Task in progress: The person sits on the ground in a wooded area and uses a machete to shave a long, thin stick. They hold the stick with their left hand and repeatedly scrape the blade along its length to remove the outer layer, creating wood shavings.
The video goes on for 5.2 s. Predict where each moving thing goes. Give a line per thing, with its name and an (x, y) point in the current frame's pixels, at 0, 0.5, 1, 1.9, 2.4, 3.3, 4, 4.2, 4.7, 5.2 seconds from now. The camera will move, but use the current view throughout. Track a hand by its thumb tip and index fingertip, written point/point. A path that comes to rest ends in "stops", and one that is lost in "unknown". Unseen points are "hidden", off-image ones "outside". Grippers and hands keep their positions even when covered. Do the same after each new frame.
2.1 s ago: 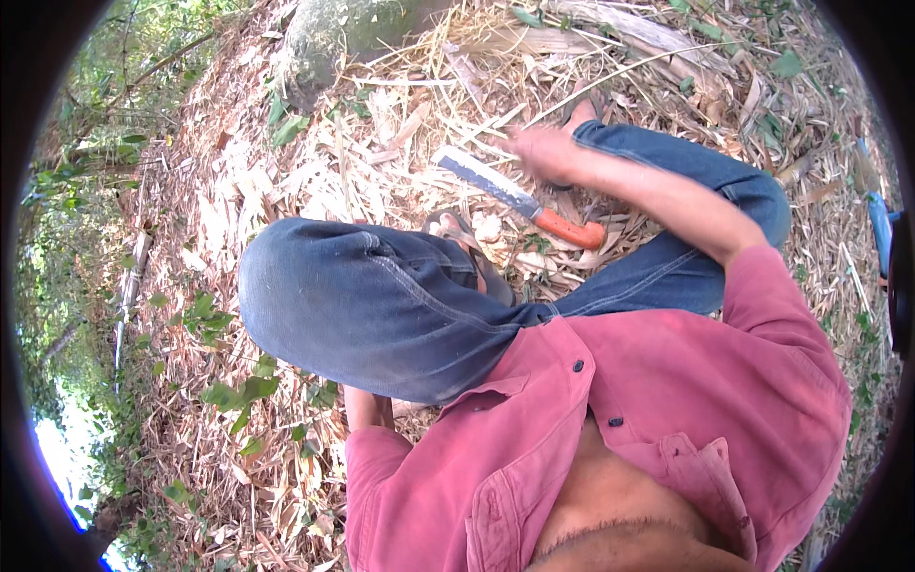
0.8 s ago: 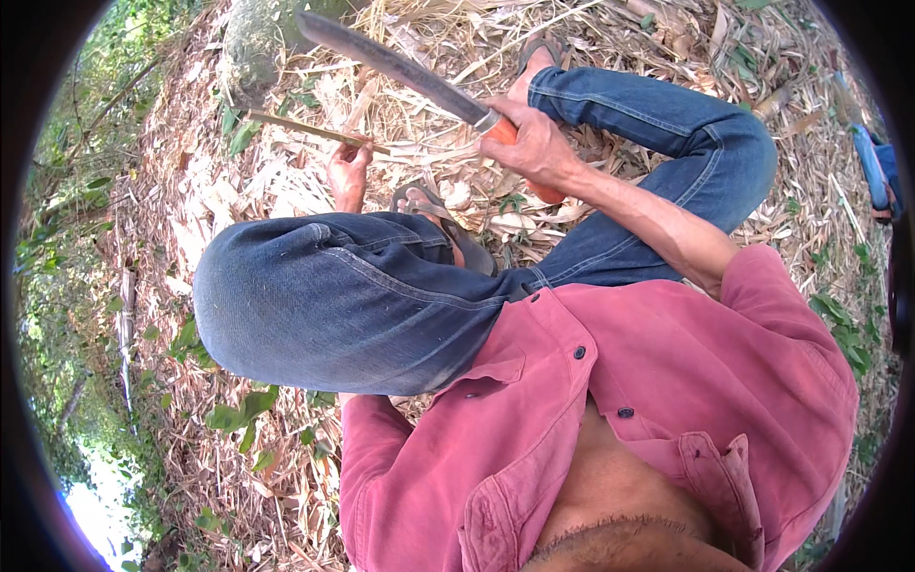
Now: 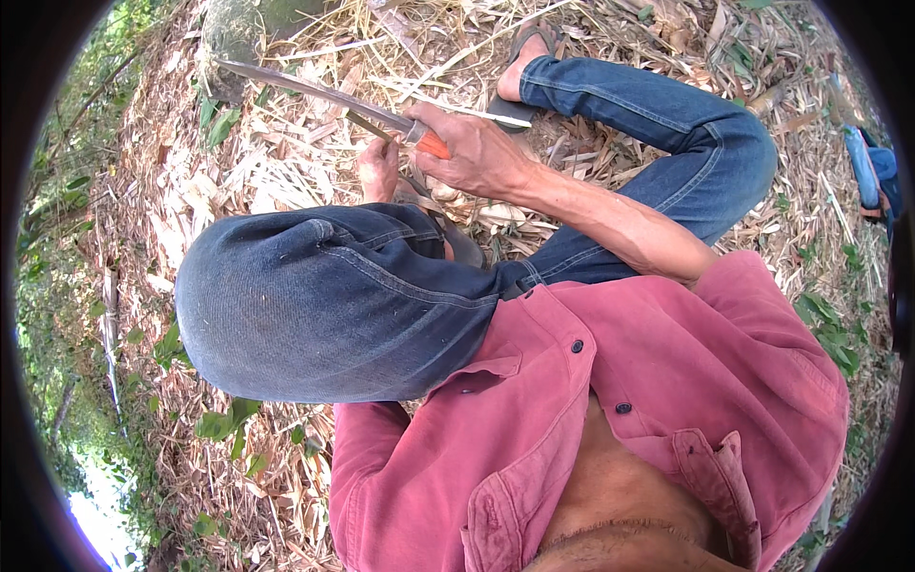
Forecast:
machete with orange handle: (369, 110) (372, 113) (366, 123) (371, 151) (378, 147) (396, 130) (374, 118) (372, 102) (377, 113) (368, 124)
flat bamboo stick: (383, 137) (385, 136) (379, 139) (388, 162) (389, 150) (406, 143) (376, 137) (366, 121) (384, 125) (369, 126)
left hand: (395, 142)/(393, 141) (392, 146)/(385, 139) (346, 131)/(336, 119) outside (325, 2)/outside (293, 77)/(291, 60) (384, 132)/(383, 127) (377, 116)/(378, 111) (349, 135)/(340, 128) (332, 111)/(321, 103)
right hand: (417, 157)/(413, 116) (420, 159)/(417, 118) (411, 174)/(411, 136) (418, 191)/(416, 156) (421, 180)/(427, 152) (424, 180)/(433, 147) (420, 158)/(415, 126) (423, 152)/(418, 119) (421, 150)/(423, 125) (399, 158)/(397, 132)

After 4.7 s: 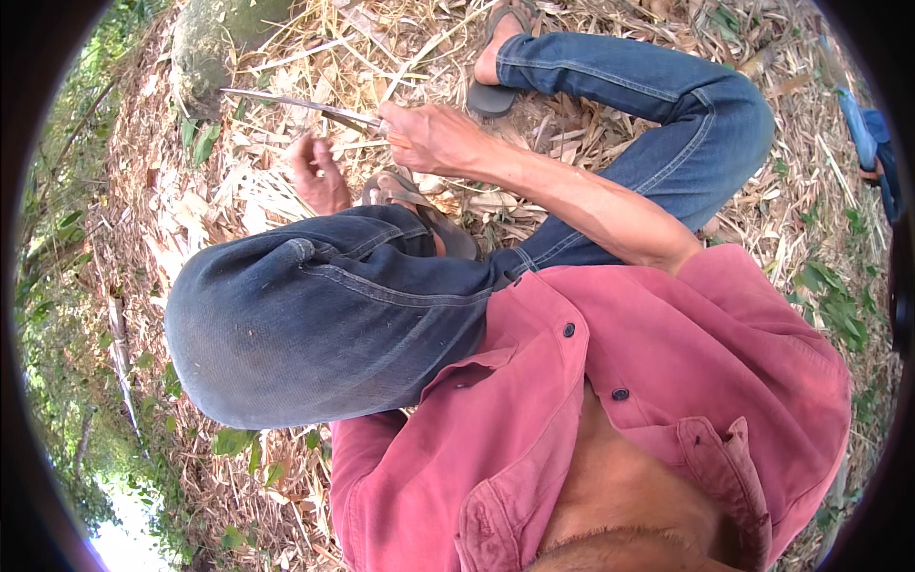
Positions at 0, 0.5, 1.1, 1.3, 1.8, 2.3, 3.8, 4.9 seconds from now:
machete with orange handle: (347, 116) (342, 127) (356, 138) (367, 138) (376, 138) (363, 130) (423, 118) (408, 117)
flat bamboo stick: (357, 126) (344, 127) (353, 134) (364, 132) (368, 130) (339, 121) (317, 142) hidden
left hand: (326, 139)/(316, 132) (305, 118)/(293, 111) (322, 127)/(318, 120) (338, 124)/(332, 119) (332, 118)/(349, 117) (254, 106)/(280, 105) (225, 118)/(253, 108) (246, 213)/(251, 215)
right hand: (399, 146)/(398, 121) (378, 156)/(374, 130) (390, 157)/(387, 138) (393, 153)/(389, 141) (401, 149)/(398, 139) (406, 152)/(398, 133) (353, 157)/(352, 159) (444, 132)/(434, 111)

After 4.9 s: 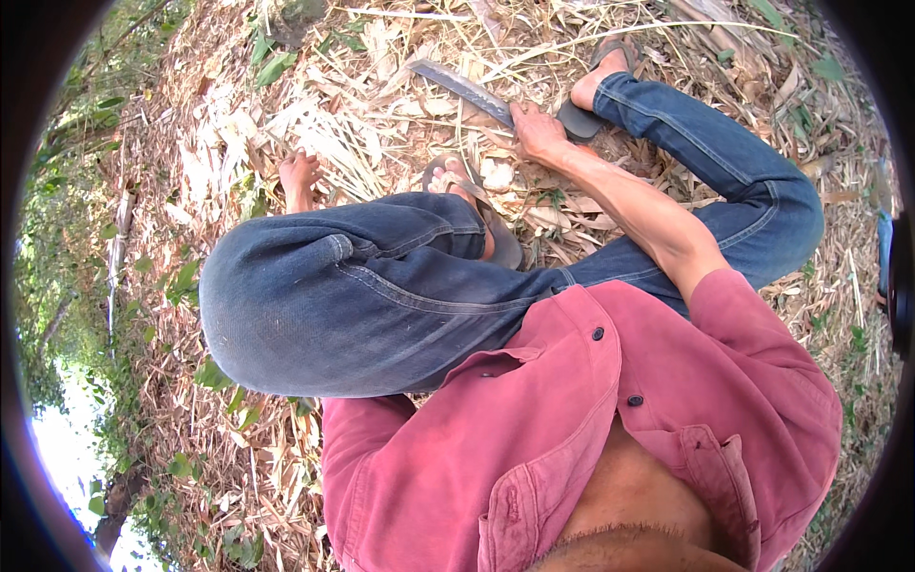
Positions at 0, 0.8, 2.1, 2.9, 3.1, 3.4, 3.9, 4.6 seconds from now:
machete with orange handle: (497, 109) (588, 50) (557, 51) (506, 82) (504, 81) (506, 83) (503, 78) (507, 70)
thin bamboo stick: hidden (194, 12) (475, 111) (481, 114) (478, 113) (481, 114) (480, 117) (497, 110)
right hand: (525, 135)/(521, 112) (563, 49)/(557, 34) (555, 85)/(549, 80) (515, 110)/(507, 91) (513, 110)/(507, 93) (514, 110)/(507, 96) (514, 107)/(511, 98) (520, 96)/(512, 76)

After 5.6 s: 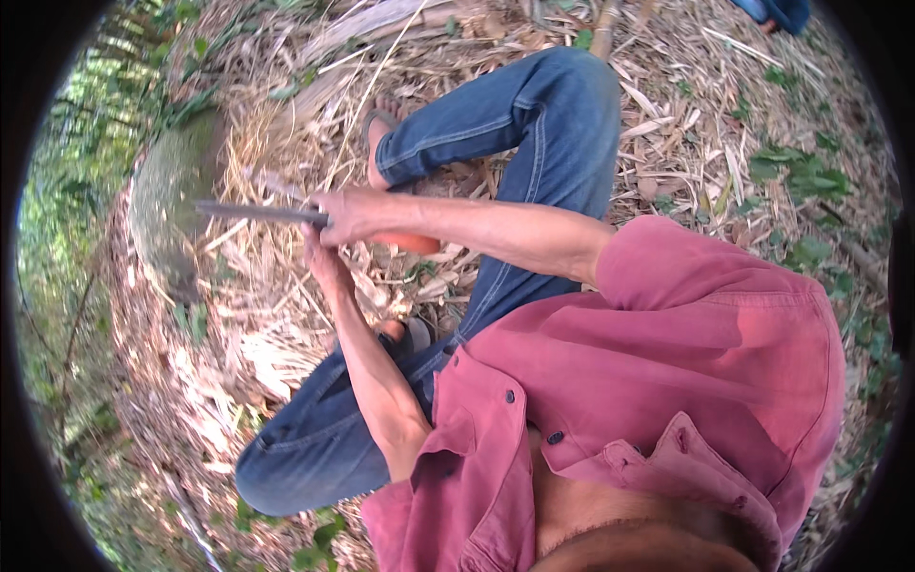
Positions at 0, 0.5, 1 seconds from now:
right hand: (322, 241)/(323, 216) (337, 247)/(346, 234) (333, 243)/(344, 238)

